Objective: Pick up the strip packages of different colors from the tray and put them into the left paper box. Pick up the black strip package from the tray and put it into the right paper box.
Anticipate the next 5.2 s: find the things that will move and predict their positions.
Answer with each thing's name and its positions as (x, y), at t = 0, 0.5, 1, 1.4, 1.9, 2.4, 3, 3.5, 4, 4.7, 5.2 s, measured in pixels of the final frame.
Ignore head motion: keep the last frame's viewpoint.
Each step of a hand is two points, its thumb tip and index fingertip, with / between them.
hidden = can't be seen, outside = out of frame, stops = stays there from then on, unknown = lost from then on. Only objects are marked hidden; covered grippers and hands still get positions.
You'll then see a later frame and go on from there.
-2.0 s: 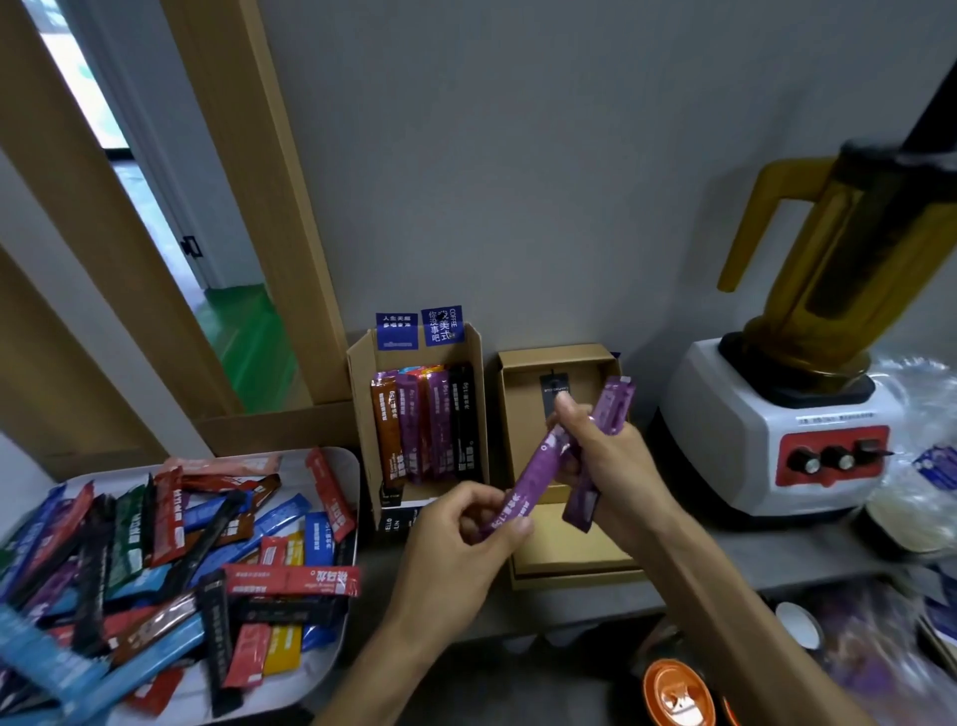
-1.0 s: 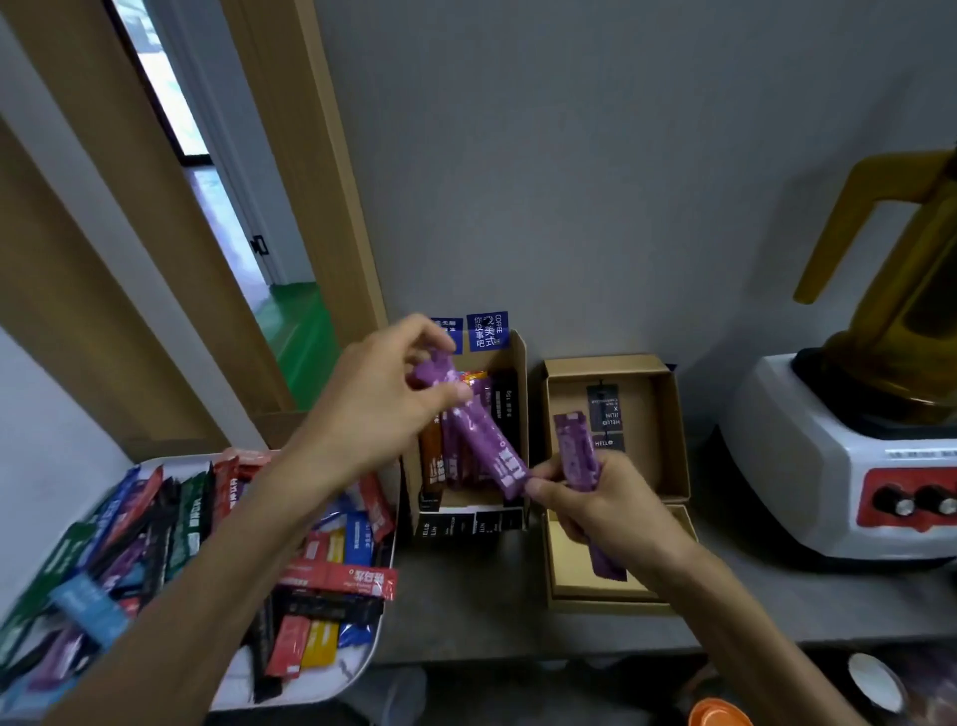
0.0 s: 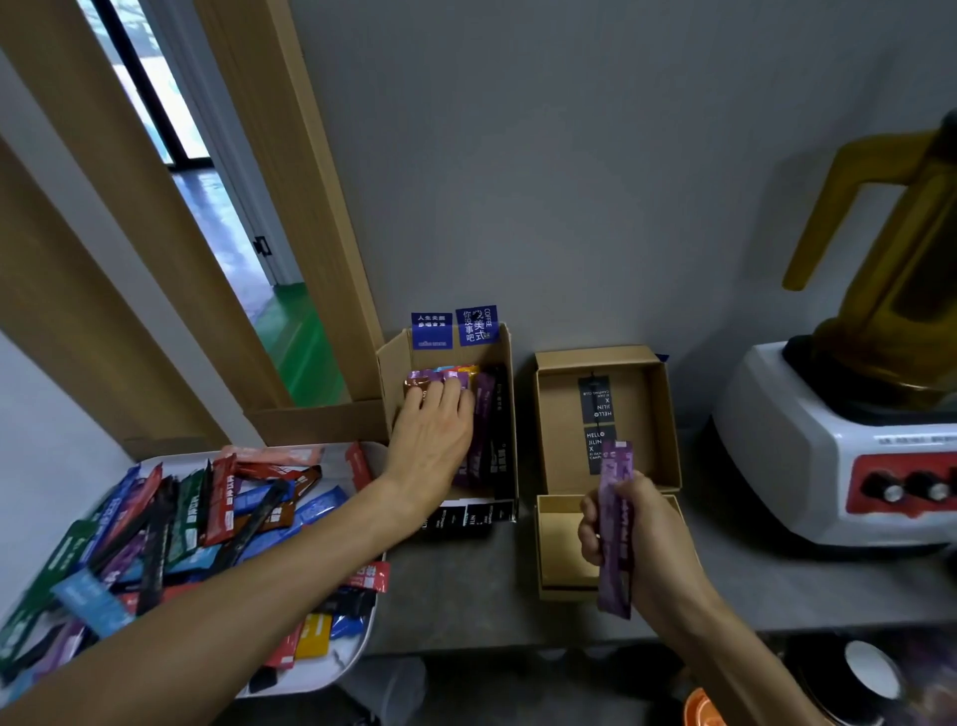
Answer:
purple strip package: (615, 527) (533, 492) (443, 452) (413, 429) (431, 421) stops
black strip package with red band: hidden hidden hidden hidden hidden hidden (109, 536) (119, 512) (98, 488) (107, 449) (107, 524)
bunch of black strip packages: hidden hidden hidden hidden hidden hidden hidden hidden hidden (211, 502) (295, 517)
left hand: (449, 425)/(460, 399) (525, 428)/(532, 430) (410, 395)/(430, 402) (435, 347)/(435, 323) (333, 380)/(342, 376) (283, 478)/(288, 476) (99, 555)/(81, 549) (149, 542)/(132, 536) (103, 498)/(126, 488) (121, 460)/(108, 479) (120, 549)/(87, 536)
right hand: (607, 479)/(582, 507) (552, 473)/(506, 487) (487, 501)/(469, 486) (419, 469)/(423, 457) (439, 470)/(447, 436) (430, 455)/(437, 450) (209, 490)/(229, 509) (213, 495)/(230, 495) (286, 477)/(308, 469) (187, 494)/(217, 477) (275, 509)/(272, 515)

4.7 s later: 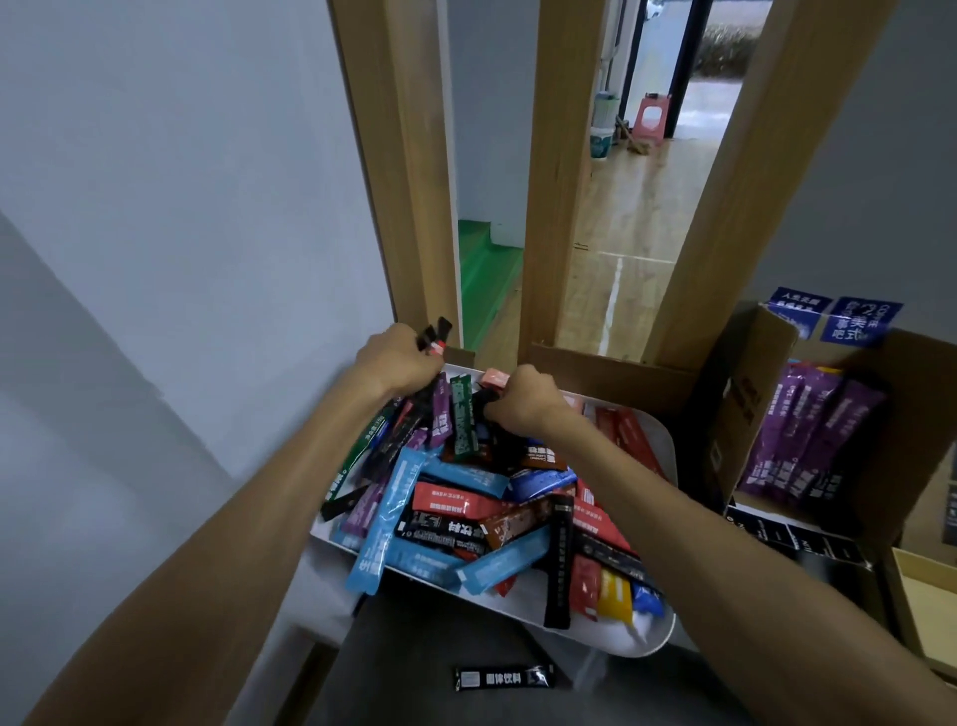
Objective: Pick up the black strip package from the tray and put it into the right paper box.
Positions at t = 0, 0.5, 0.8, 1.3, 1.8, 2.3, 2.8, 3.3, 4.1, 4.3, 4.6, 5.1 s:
black strip package with red band: (431, 344) (410, 413) (415, 394) (533, 537) (498, 481) (454, 474) (532, 552) (533, 546) (492, 433) (511, 406) (624, 429) outside
bunch of black strip packages: (501, 424) (620, 474) (567, 543) (677, 519) (627, 532) (676, 548) (650, 522) (687, 546) (742, 547) (688, 500) (712, 518) outside
black strip package: hidden hidden hidden hidden hidden hidden hidden hidden (511, 480) (550, 451) (658, 489) outside
left hand: (438, 358)/(426, 372) (417, 439)/(392, 417) (413, 419)/(395, 421) (541, 573)/(528, 552) (501, 507)/(499, 466) (468, 496)/(460, 474) (520, 556)/(532, 538) (528, 562)/(539, 529) (523, 453)/(523, 453) (555, 425)/(548, 432) (678, 461)/(681, 451) outside
right hand: (486, 409)/(506, 401) (601, 459)/(588, 462) (541, 551)/(575, 543) (649, 516)/(644, 492) (614, 554)/(612, 547) (661, 566)/(669, 555) (636, 559)/(663, 536) (655, 561)/(658, 563) (704, 505)/(680, 505) (646, 475)/(639, 479) (655, 522)/(679, 536) outside

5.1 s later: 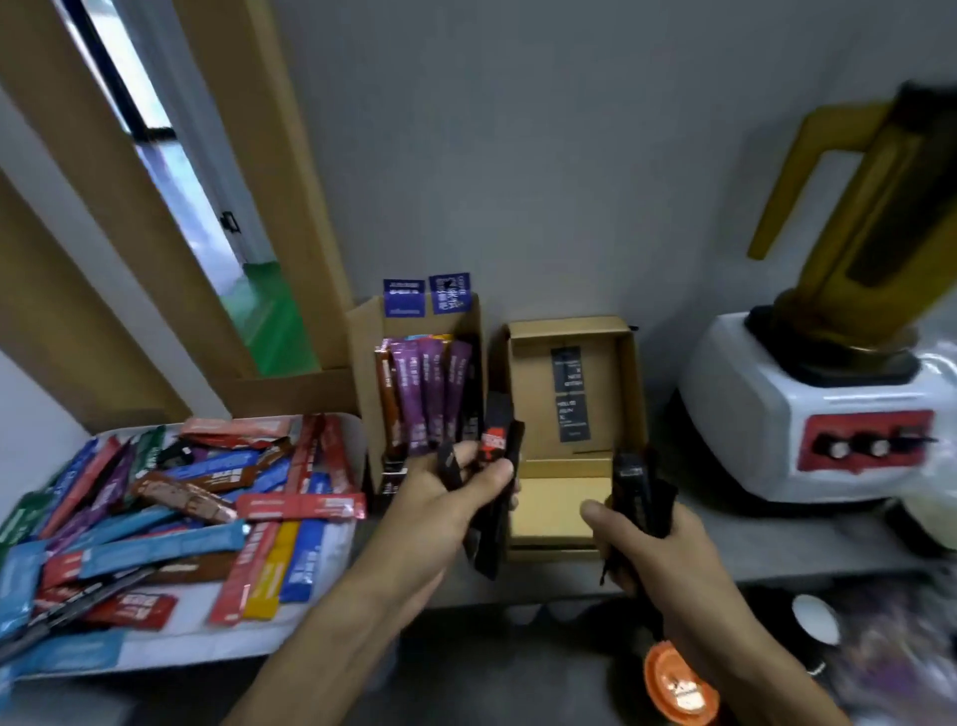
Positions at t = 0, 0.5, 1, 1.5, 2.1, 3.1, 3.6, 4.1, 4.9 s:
black strip package with red band: (492, 442) (553, 430) (518, 440) (624, 438) (708, 483) (677, 476) (652, 481) (624, 500) (710, 492)
bunch of black strip packages: (639, 512) (674, 446) (611, 459) (713, 433) (816, 495) (778, 481) (748, 473) (703, 468) (812, 489)
black strip package: (498, 509) (600, 485) (571, 531) stops
black strip package: hidden hidden (497, 454) (557, 439) (584, 458) (599, 512) (628, 490) stops
black strip package: hidden hidden hidden hidden hidden hidden hidden (648, 365) (601, 484)
left hand: (505, 467)/(520, 453) (564, 451)/(569, 452) (516, 450)/(528, 457) (513, 409)/(560, 421) (567, 451)/(565, 453) (570, 519)/(574, 501) (603, 440)/(612, 436) (603, 322)/(601, 325) (589, 488)/(589, 475)
right hand: (581, 505)/(590, 516) (634, 444)/(636, 456) (603, 490)/(615, 485) (667, 419)/(675, 440) (758, 471)/(766, 493) (726, 465)/(736, 492) (698, 464)/(703, 485) (662, 472)/(666, 482) (761, 476)/(771, 512)

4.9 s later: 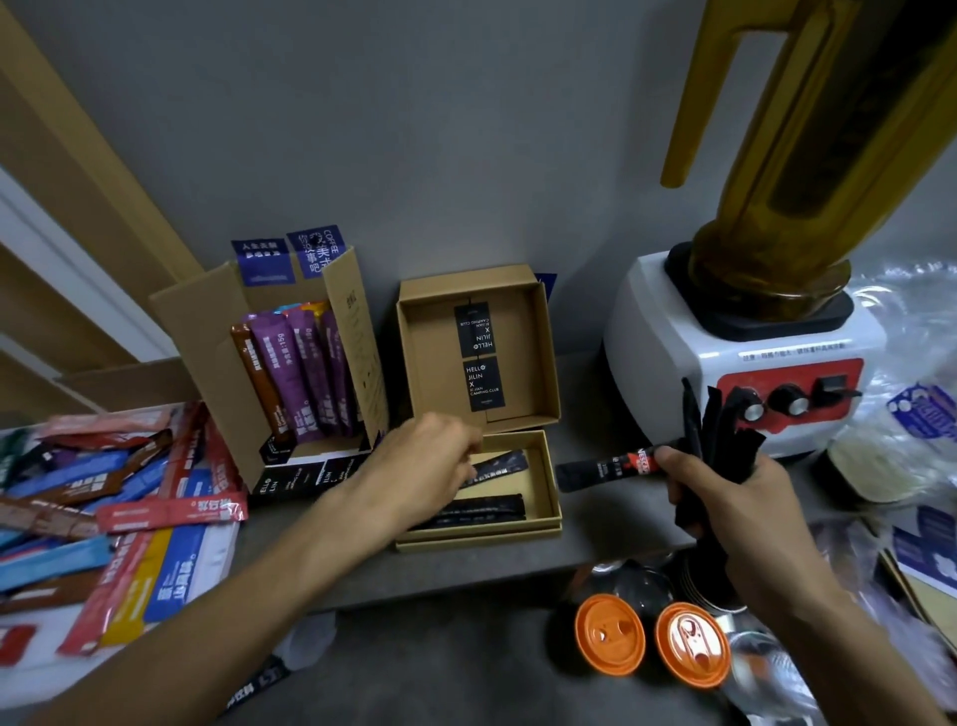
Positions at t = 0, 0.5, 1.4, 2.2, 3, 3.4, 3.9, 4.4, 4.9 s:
black strip package with red band: (609, 469) (588, 477) (594, 478) (597, 479) (492, 546) (516, 555) (576, 510) (576, 512) (536, 567)
bunch of black strip packages: (715, 461) (691, 463) (701, 463) (701, 466) (582, 464) (596, 484) (657, 457) (655, 454) (586, 459)
black strip package: (489, 469) (479, 479) (494, 490) (482, 488) (463, 506) stops
black strip package: hidden hidden hidden hidden (555, 440) (500, 399) (468, 414) (500, 459) (468, 495)
left hand: (487, 467)/(489, 451) (471, 473)/(476, 458) (501, 489)/(499, 466) (478, 481)/(485, 465) (566, 409)/(568, 391) (441, 328)/(468, 315) (404, 382)/(418, 379) (495, 479)/(518, 449) (508, 399)/(525, 372)
right hand: (663, 448)/(671, 488) (640, 455)/(653, 505) (651, 456)/(663, 505) (652, 458)/(663, 509) (531, 488)/(550, 494) (549, 501)/(560, 511) (612, 474)/(615, 483) (614, 472)/(617, 486) (548, 497)/(577, 515)

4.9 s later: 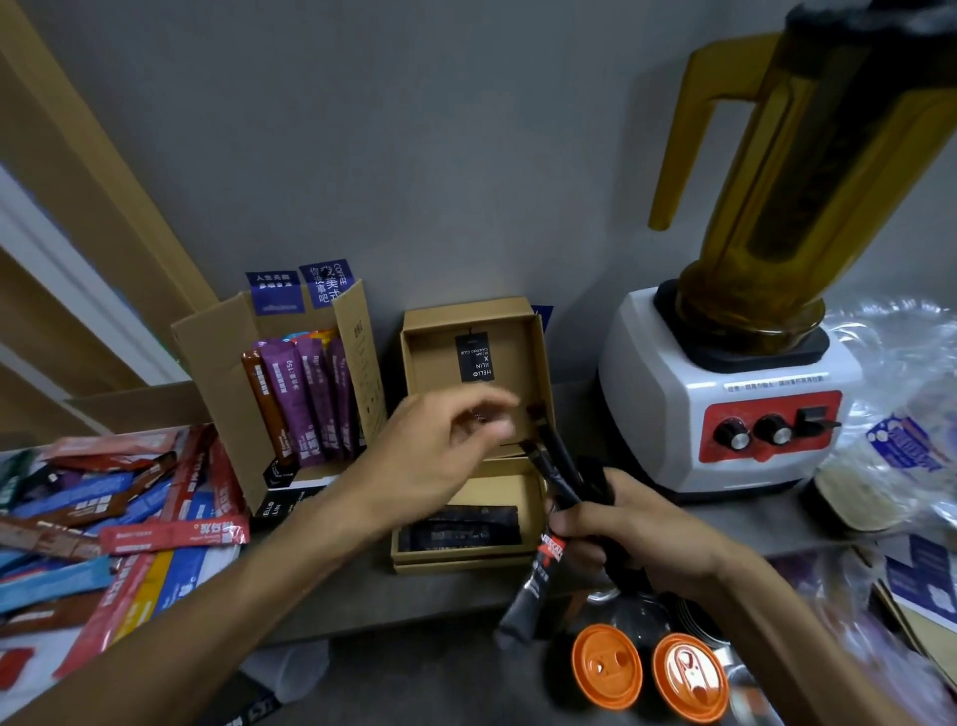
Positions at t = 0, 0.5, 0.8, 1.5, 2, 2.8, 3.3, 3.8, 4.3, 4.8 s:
black strip package with red band: (532, 590) (556, 610) (573, 588) (571, 581) (562, 567) (581, 616) (586, 626) (537, 636) (594, 591) (609, 575)
bunch of black strip packages: (580, 485) (598, 515) (626, 503) (630, 507) (631, 501) (618, 515) (637, 524) (550, 504) (613, 468) (633, 455)
black strip package: (553, 446) (461, 422) (497, 468) (477, 503) (471, 508) (457, 504) hidden hidden hidden hidden
black strip package: hidden hidden hidden hidden hidden (446, 400) (467, 492) stops
black strip package: hidden hidden hidden hidden hidden hidden hidden (529, 482) (487, 411) (468, 401)
left hand: (506, 426)/(522, 401) (454, 356)/(460, 349) (514, 459)/(530, 438) (452, 494)/(469, 482) (477, 531)/(477, 499) (474, 395)/(475, 395) (487, 442)/(495, 441) (526, 455)/(517, 460) (432, 373)/(446, 378) (420, 386)/(423, 370)
right hand: (544, 522)/(571, 539) (562, 542)/(568, 545) (588, 532)/(592, 529) (591, 528)/(601, 531) (589, 518)/(597, 525) (579, 541)/(596, 542) (584, 548)/(603, 556) (522, 551)/(527, 550) (590, 527)/(589, 522) (607, 513)/(607, 511)

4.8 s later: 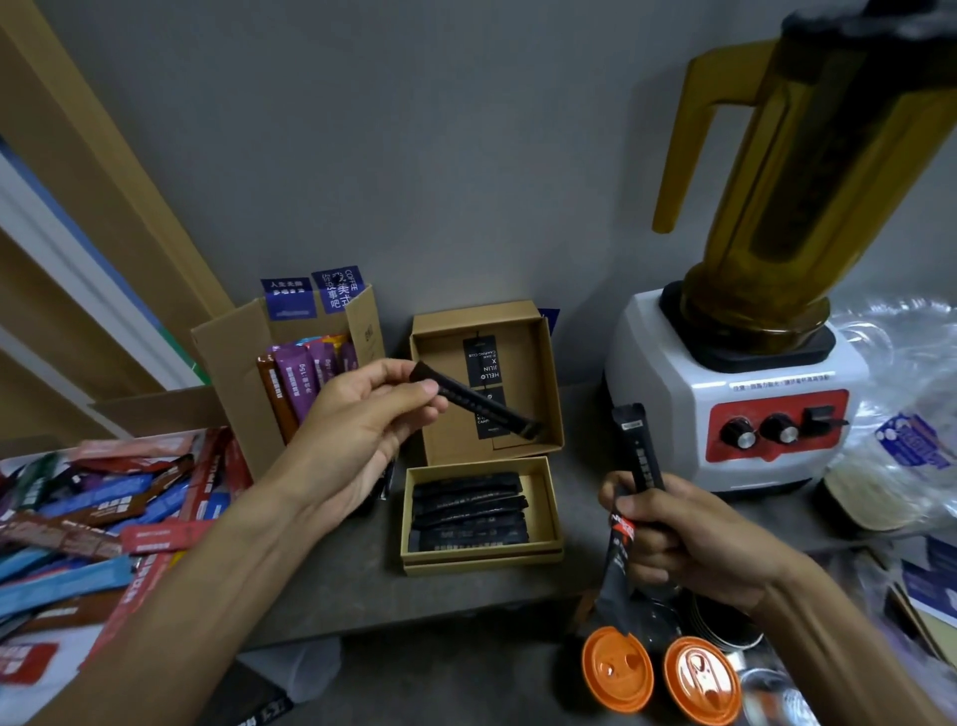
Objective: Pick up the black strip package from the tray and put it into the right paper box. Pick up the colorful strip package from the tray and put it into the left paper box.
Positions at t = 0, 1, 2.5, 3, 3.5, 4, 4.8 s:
black strip package with red band: (616, 572) (613, 572) (567, 538) (534, 515) (452, 521) (434, 519) (434, 519)
black strip package: (476, 401) (487, 499) hidden hidden hidden hidden hidden
left hand: (429, 387)/(432, 372) (437, 514)/(470, 476) (516, 495)/(499, 495) (476, 502)/(481, 489) (418, 495)/(434, 488) (271, 564)/(282, 552) (66, 591)/(73, 550)
right hand: (613, 510)/(614, 509) (615, 510)/(619, 514) (596, 495)/(601, 515) (586, 492)/(580, 501) (483, 513)/(490, 507) (443, 530)/(436, 518) (82, 532)/(94, 505)

